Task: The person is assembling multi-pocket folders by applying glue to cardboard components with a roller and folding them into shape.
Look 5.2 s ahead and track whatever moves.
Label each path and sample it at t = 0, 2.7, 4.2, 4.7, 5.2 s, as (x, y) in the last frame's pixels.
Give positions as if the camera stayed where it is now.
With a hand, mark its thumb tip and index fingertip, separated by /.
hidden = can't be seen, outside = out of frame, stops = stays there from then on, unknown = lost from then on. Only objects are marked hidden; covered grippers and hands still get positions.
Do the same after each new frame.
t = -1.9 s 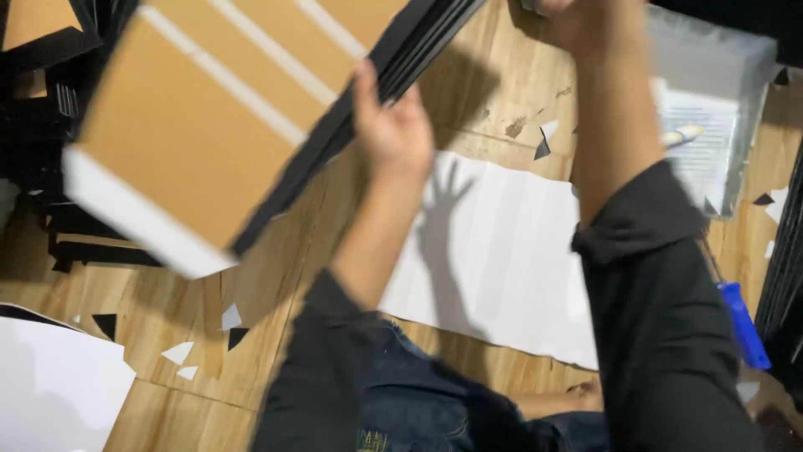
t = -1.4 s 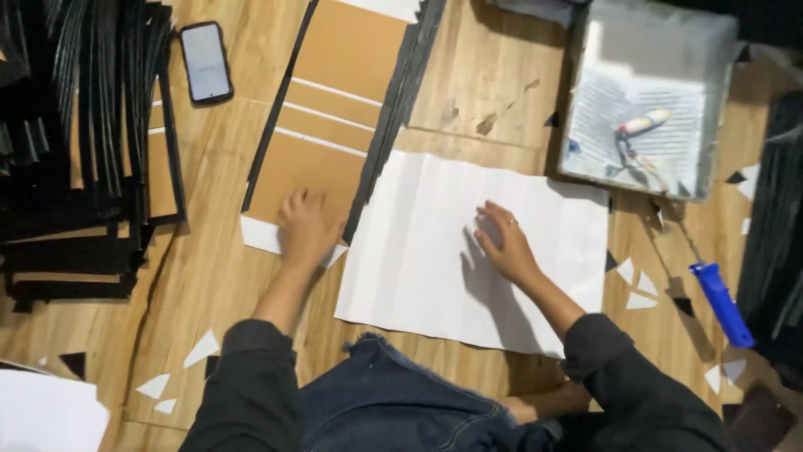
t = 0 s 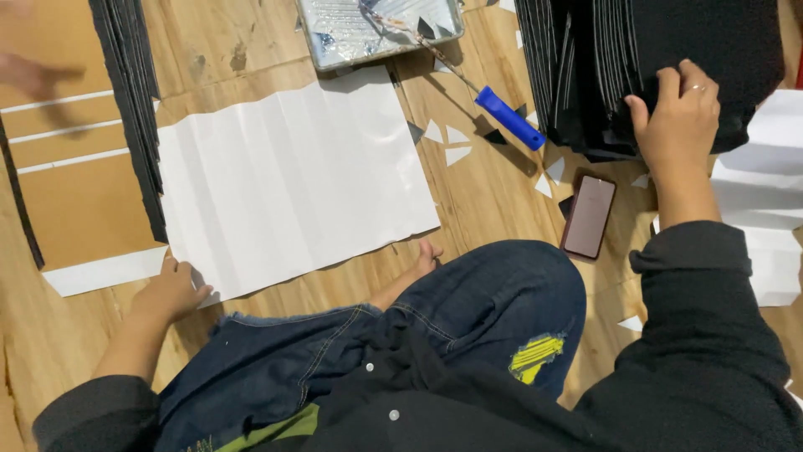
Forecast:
stack of brown cardboard folder covers with black edges: (696, 50) (321, 232) (255, 229) (265, 216) (262, 215)
left hand: (203, 284)/(187, 267) (192, 301)/(169, 288) (134, 290)/(105, 282) (143, 250)/(121, 243) (143, 252)/(126, 238)
right hand: (634, 97)/(664, 74) (534, 202)/(518, 160) (392, 220)/(394, 193) (385, 188)/(389, 167) (380, 186)/(384, 163)

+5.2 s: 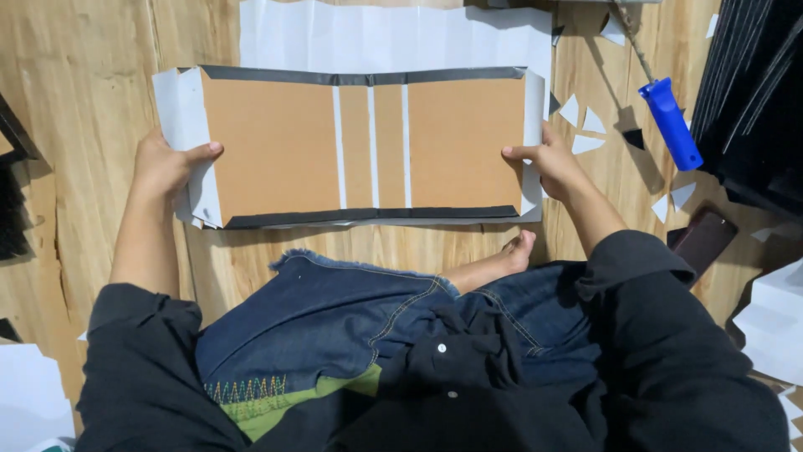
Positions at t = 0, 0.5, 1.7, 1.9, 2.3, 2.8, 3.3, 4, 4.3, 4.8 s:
stack of brown cardboard folder covers with black edges: (361, 146) (355, 147) (358, 150) (354, 149) (347, 150) (344, 152) (346, 153) (343, 152) (339, 152) (335, 151)
left hand: (220, 150)/(201, 127) (214, 148)/(192, 125) (189, 170)/(176, 168) (178, 175)/(176, 171) (194, 172)/(179, 171) (183, 175)/(171, 173) (189, 174)/(178, 171) (187, 176)/(169, 173) (184, 179)/(167, 170) (175, 182)/(158, 170)
right hand: (505, 153)/(512, 125) (500, 153)/(513, 135) (463, 175)/(494, 145) (459, 177)/(489, 144) (454, 180)/(481, 141) (465, 171)/(489, 140) (468, 169)/(498, 143) (464, 169)/(496, 137) (461, 171)/(492, 136) (454, 171)/(481, 136)

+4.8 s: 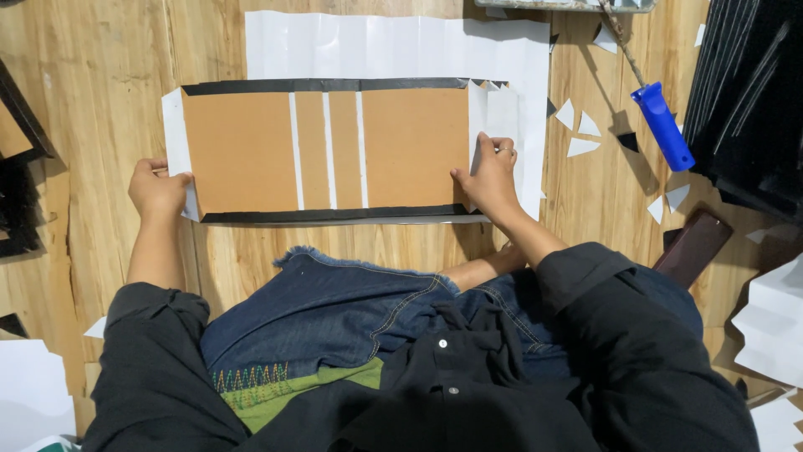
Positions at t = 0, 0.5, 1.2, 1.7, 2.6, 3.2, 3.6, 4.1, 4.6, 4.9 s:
left hand: (184, 180)/(169, 168) (194, 173)/(172, 164) (208, 176)/(171, 164) (387, 123)/(387, 97) (515, 182)/(513, 168) (511, 178)/(509, 168) (506, 174)/(501, 167) (493, 175)/(490, 168) stops
right hand: (454, 170)/(480, 136) (454, 172)/(480, 138) (451, 172)/(475, 138) (483, 148)/(494, 129) (533, 146)/(532, 153) (536, 145)/(536, 151) (528, 149)/(533, 153) stops

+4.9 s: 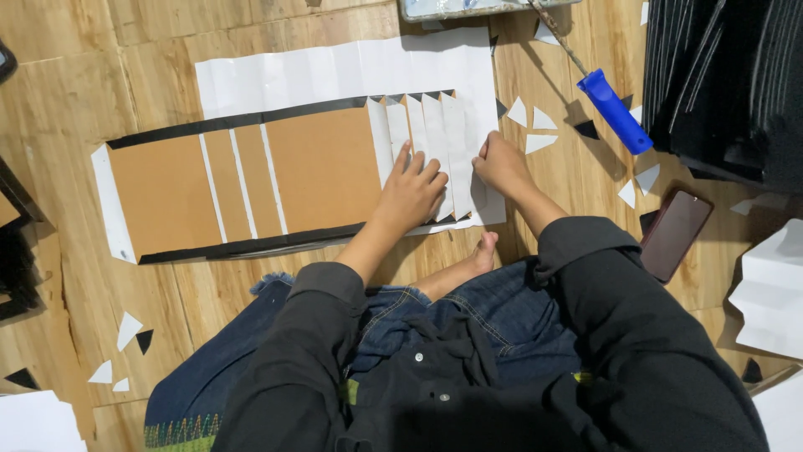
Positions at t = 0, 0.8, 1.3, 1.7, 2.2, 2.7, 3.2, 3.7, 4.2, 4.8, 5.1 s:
stack of brown cardboard folder covers with black edges: (282, 177) (282, 177) (282, 177) (282, 185) (282, 179) (273, 178) stops
left hand: (444, 188)/(438, 181) (456, 187)/(453, 175) (453, 188)/(452, 174) (450, 195)/(453, 181) (447, 189)/(452, 175) (435, 186)/(440, 174) (432, 183)/(435, 173) (451, 195)/(456, 173) (443, 190)/(452, 178) stops
right hand: (479, 156)/(485, 155) (469, 157)/(471, 160) (469, 153)/(465, 155) (471, 162)/(475, 163) (466, 165)/(467, 161) (462, 164)/(468, 163) (463, 163)/(468, 162) (471, 165)/(463, 167) (469, 168)/(462, 156) (467, 169)/(464, 157) (491, 154)/(488, 149)

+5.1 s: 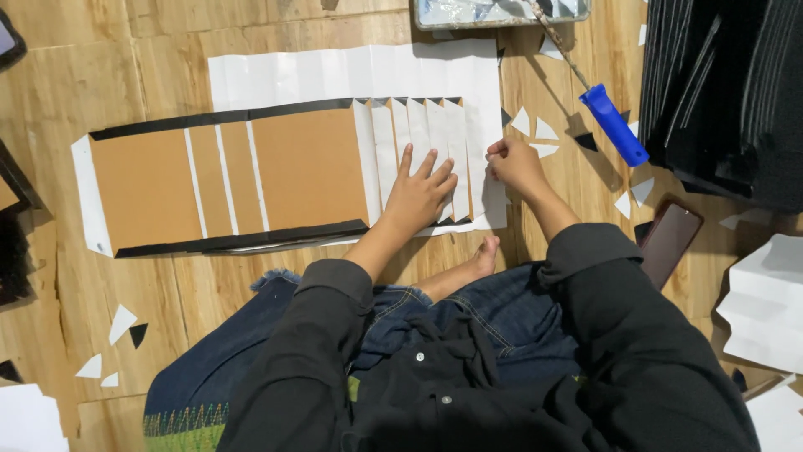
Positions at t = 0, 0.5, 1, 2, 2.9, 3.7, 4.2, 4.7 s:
glue roller with blue handle: (593, 97) (593, 97) (593, 97) (487, 19) hidden (518, 205) (489, 186) (560, 80)
left hand: (448, 194)/(453, 180) (311, 183)/(309, 141) (276, 227)/(279, 181) (271, 220)/(274, 180) (271, 215)/(295, 175) (277, 214)/(297, 174) stops
right hand: (493, 160)/(491, 156) (479, 165)/(486, 154) (588, 109)/(569, 132) (474, 60)/(476, 35) unknown

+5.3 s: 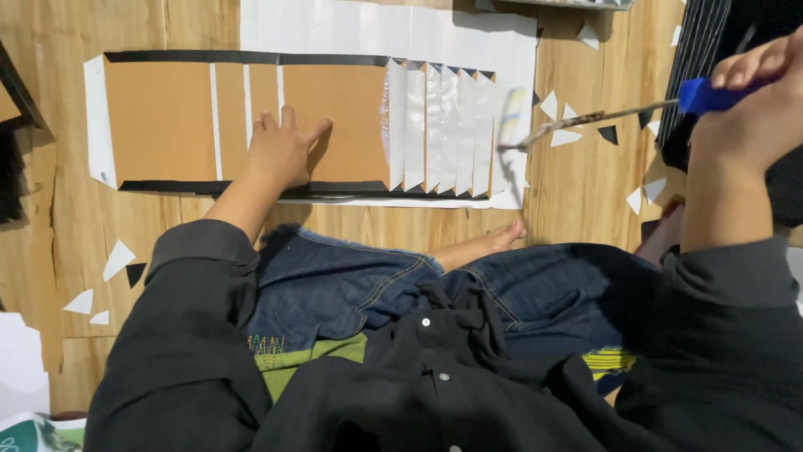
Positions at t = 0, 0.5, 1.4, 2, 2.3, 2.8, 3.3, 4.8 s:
glue roller with blue handle: (693, 97) (668, 173) (544, 211) (658, 220) (665, 215) (642, 188) (698, 189) (655, 70)
right hand: outside/(762, 71) (763, 134)/(754, 147) (627, 183)/(616, 208) (741, 197)/(740, 226) (755, 191)/(761, 211) (723, 153)/(757, 160) outside/(783, 170) (790, 21)/(721, 49)

